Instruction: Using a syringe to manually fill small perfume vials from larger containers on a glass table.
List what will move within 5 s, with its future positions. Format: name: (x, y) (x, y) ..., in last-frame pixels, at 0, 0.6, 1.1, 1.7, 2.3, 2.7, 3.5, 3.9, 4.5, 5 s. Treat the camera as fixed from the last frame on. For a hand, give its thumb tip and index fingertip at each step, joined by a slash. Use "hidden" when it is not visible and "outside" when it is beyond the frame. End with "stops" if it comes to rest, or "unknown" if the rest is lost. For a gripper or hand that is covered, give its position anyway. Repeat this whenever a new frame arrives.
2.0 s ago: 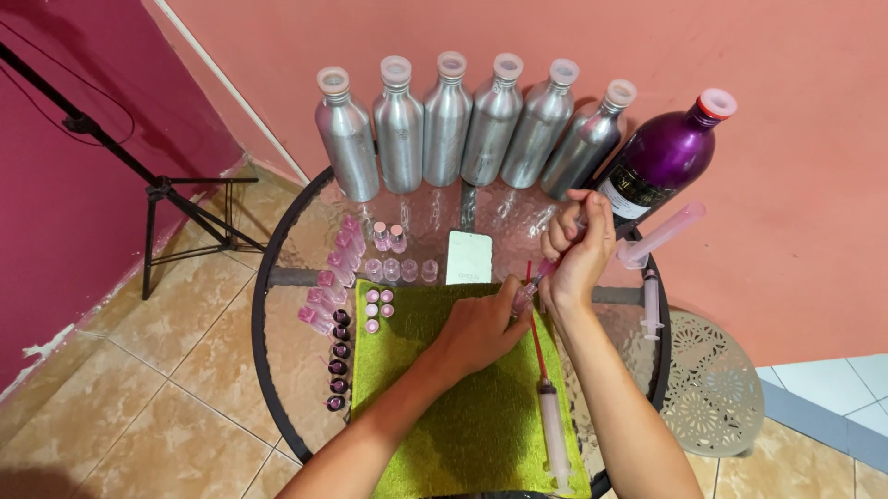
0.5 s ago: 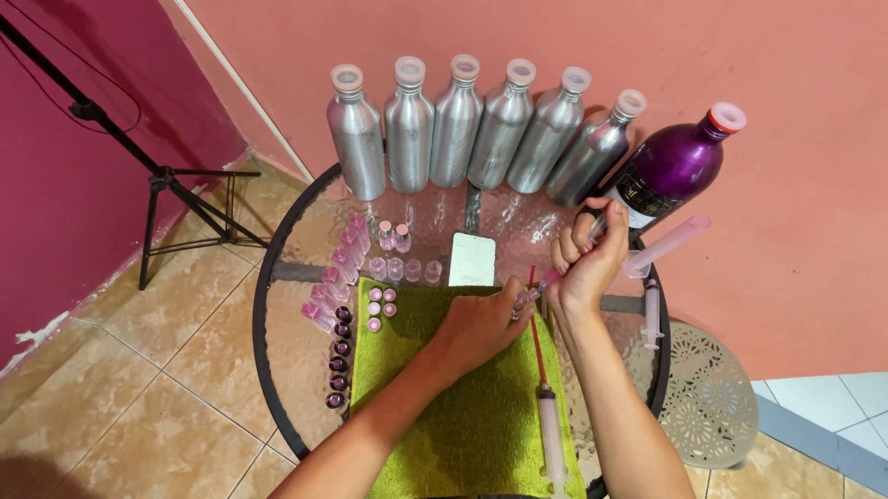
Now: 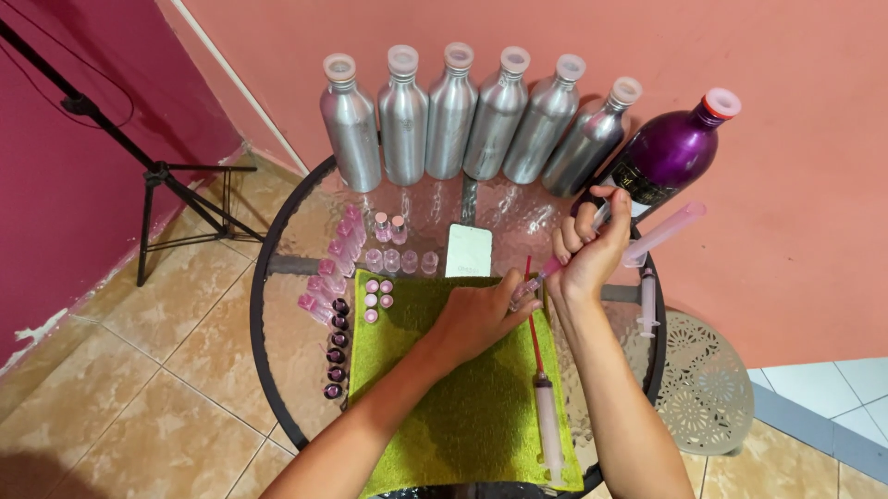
small syringe with pink tip: (580, 238) (578, 237) (563, 206) (553, 217) (559, 228) (569, 231) (562, 224) (572, 228) (579, 229) (580, 235)
small clear pink glass vial: (522, 295) (521, 295) (490, 264) (471, 258) (472, 263) (476, 263) stops
left hand: (535, 305)/(518, 291) (530, 309)/(514, 292) (499, 269)/(491, 263) (480, 263)/(470, 250) (479, 264)/(471, 259) (482, 269)/(471, 264) (483, 268)/(476, 251) stops
right hand: (620, 193)/(598, 191) (616, 193)/(594, 193) (592, 192)/(580, 170) (631, 202)/(558, 225) (633, 207)/(565, 243) (643, 207)/(589, 244) (640, 206)/(562, 225) (641, 202)/(595, 240) (645, 203)/(603, 240) (646, 205)/(606, 241)

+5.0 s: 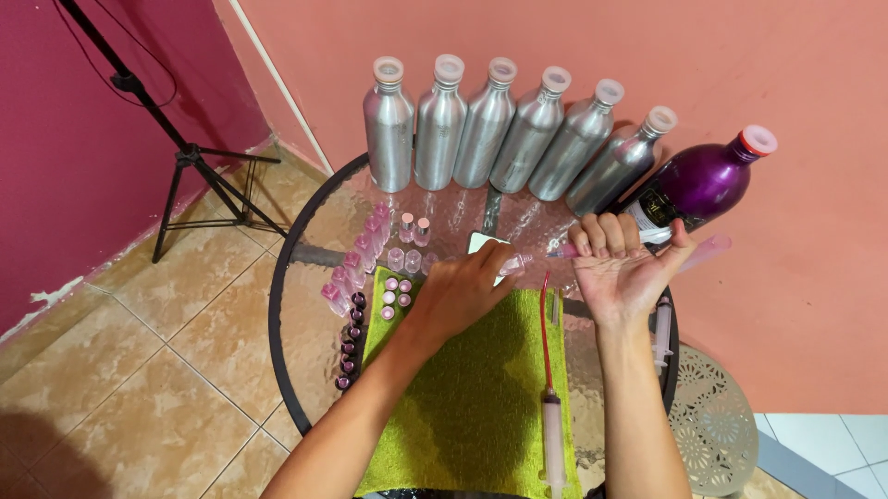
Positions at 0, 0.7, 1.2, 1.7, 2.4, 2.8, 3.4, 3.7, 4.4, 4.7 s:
small syringe with pink tip: (613, 248) (617, 250) (618, 251) (619, 254) (614, 267) (599, 266) (596, 266) (596, 266) (596, 266) (586, 259)
small clear pink glass vial: (511, 265) (515, 266) (516, 268) (517, 267) (528, 283) (528, 282) (527, 281) (526, 283) (527, 283) (532, 286)
left hand: (519, 273)/(512, 256) (517, 274)/(511, 259) (517, 276)/(513, 261) (521, 275)/(515, 261) (537, 292)/(529, 281) (534, 295)/(527, 282) (533, 293)/(527, 285) (533, 294)/(526, 285) (534, 295)/(527, 286) (539, 292)/(531, 280)
right hand: (682, 224)/(639, 257) (682, 225)/(644, 257) (682, 226)/(648, 259) (680, 228)/(650, 260) (672, 238)/(637, 271) (644, 244)/(616, 277) (637, 251)/(611, 281) (637, 252)/(612, 282) (634, 251)/(613, 281) (647, 233)/(596, 266)

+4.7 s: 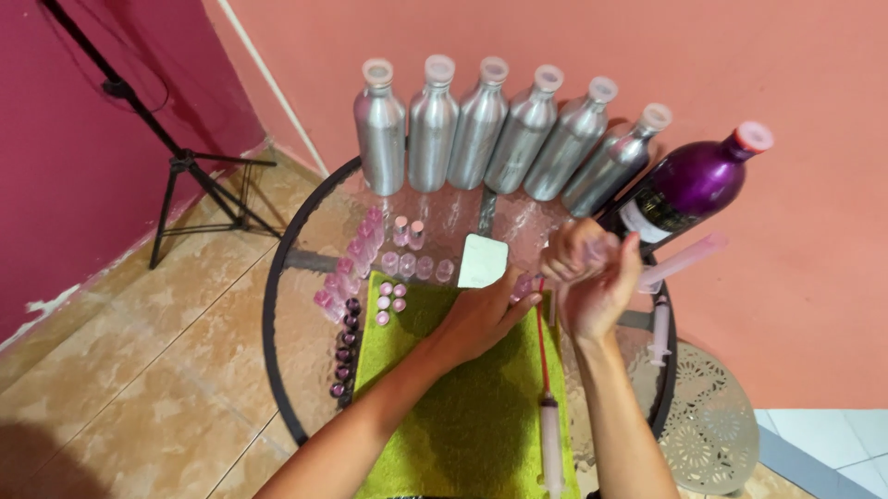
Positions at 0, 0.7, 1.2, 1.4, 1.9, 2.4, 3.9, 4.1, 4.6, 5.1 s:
small syringe with pink tip: (576, 261) (572, 253) (573, 255) (575, 256) (568, 253) (567, 242) (586, 257) stops
small clear pink glass vial: (523, 288) (532, 303) (535, 310) (538, 310) (528, 304) (520, 302) (535, 314) stops
left hand: (530, 294)/(522, 282) (552, 319)/(535, 298) (546, 330)/(538, 292) (549, 325)/(538, 301) (538, 322)/(528, 300) (529, 318)/(520, 288) (542, 329)/(534, 298) stops
right hand: (637, 233)/(586, 268) (598, 217)/(583, 218) (601, 212)/(581, 213) (604, 213)/(581, 210) (601, 211)/(577, 209) (595, 216)/(584, 201) (621, 212)/(602, 199) stops

